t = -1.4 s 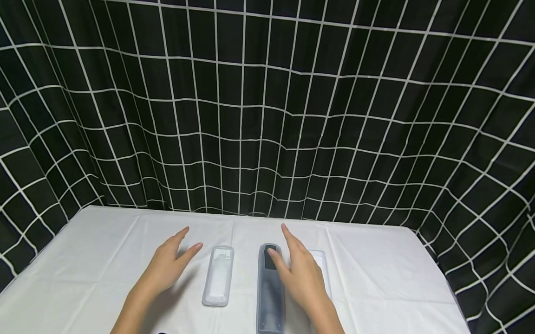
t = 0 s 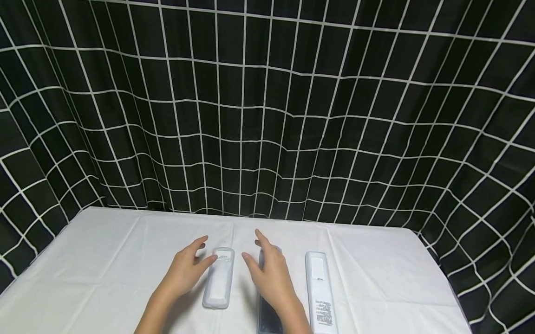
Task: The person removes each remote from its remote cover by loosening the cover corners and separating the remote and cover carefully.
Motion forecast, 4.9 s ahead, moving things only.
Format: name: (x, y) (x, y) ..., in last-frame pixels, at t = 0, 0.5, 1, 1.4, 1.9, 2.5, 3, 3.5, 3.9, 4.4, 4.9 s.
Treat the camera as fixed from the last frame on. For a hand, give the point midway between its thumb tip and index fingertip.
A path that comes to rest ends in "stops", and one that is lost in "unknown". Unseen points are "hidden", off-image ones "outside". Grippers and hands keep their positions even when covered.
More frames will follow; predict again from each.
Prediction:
small white remote: (219, 277) (219, 277) (219, 277) (219, 277) (219, 278) (220, 275) (220, 275) (220, 274) (221, 272) (222, 269) (224, 267)
small translucent remote cover: (219, 277) (219, 277) (219, 277) (219, 277) (219, 278) (220, 275) (220, 275) (220, 274) (221, 273) (222, 270) (224, 268)
left hand: (228, 238) (230, 242) (230, 245) (231, 249) (230, 256) (230, 252) (230, 251) (231, 250) (232, 242) stops
right hand: (263, 235) (257, 242) (247, 254) (245, 260) (243, 267) (244, 264) (247, 257) (245, 257) (247, 251) (248, 247) (251, 245)

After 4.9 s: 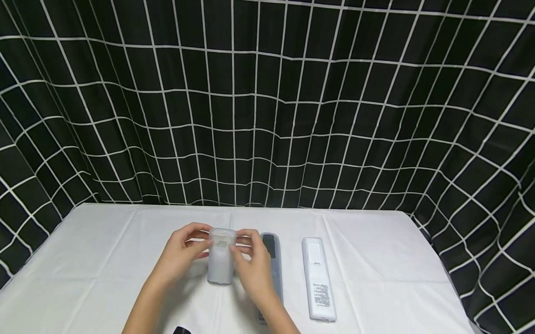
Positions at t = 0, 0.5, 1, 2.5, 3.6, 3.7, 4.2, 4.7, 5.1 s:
left hand: (230, 230) (228, 230) (226, 229) (228, 233) (231, 229) (232, 230) (244, 240) (242, 240) (232, 228)

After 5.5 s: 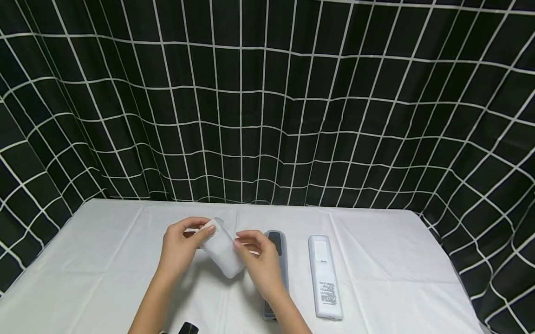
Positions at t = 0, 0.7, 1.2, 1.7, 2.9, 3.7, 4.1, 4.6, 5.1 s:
small white remote: (222, 249) (225, 239) (231, 240) (232, 242) (243, 248) (228, 239) (226, 230) (230, 239) (231, 246)
small translucent remote cover: (224, 250) (226, 241) (232, 242) (233, 243) (242, 245) (225, 240) (222, 230) (225, 239) (227, 247)
left hand: (229, 220) (223, 218) (227, 229) (230, 231) (249, 234) (228, 215) (220, 213) (231, 231) (233, 242)
right hand: (250, 233) (248, 237) (255, 235) (260, 232) (263, 223) (255, 232) (257, 234) (264, 235) (266, 240)

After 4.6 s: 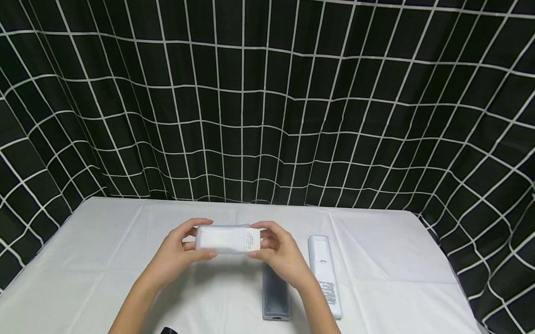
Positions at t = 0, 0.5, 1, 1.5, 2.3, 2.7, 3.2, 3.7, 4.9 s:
small translucent remote cover: (226, 238) (227, 246) (226, 247) (225, 247) (226, 245) (228, 243) (226, 243) (223, 241) (211, 235)
left hand: (231, 230) (233, 241) (230, 240) (228, 241) (227, 236) (219, 229) (215, 227) (212, 225) (204, 222)

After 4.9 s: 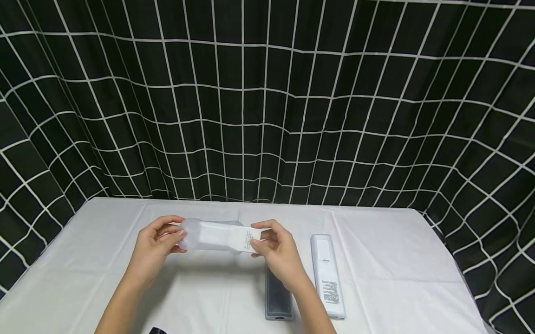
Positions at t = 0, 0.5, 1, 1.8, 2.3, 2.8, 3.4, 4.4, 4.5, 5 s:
small white remote: (232, 237) (236, 237) (239, 237) (245, 236) (250, 236) (246, 243) (244, 245) (247, 242) (247, 242) (254, 236)
small translucent remote cover: (212, 235) (212, 235) (210, 234) (208, 233) (210, 237) (207, 253) (205, 256) (201, 255) (201, 255) (194, 250)
left hand: (206, 222) (205, 222) (202, 220) (200, 220) (206, 223) (223, 232) (225, 235) (219, 233) (219, 233) (212, 230)
right hand: (264, 229) (271, 228) (272, 227) (278, 225) (282, 225) (278, 227) (276, 229) (279, 227) (279, 227) (286, 223)

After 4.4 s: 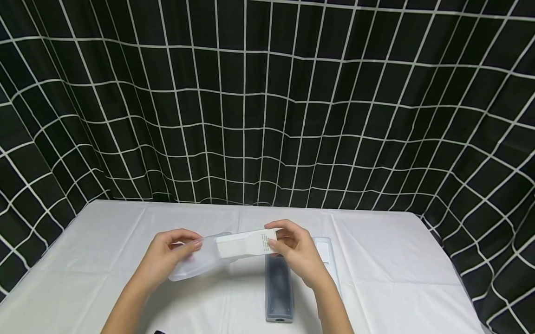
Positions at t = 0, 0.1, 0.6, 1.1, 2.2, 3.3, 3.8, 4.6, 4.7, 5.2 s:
small white remote: (247, 244) (248, 244) (254, 238) (252, 236) (237, 244) (230, 262) (234, 257) (235, 258) (234, 260) (231, 266)
small translucent remote cover: (202, 257) (202, 257) (195, 252) (195, 247) (204, 248) (205, 245) (203, 244) (193, 245) (191, 246) (173, 256)
left hand: (220, 235) (220, 235) (213, 232) (210, 230) (216, 234) (219, 234) (215, 231) (206, 227) (205, 228) (188, 237)
right hand: (279, 229) (280, 229) (286, 225) (285, 226) (267, 237) (254, 254) (257, 248) (257, 250) (256, 252) (253, 257)

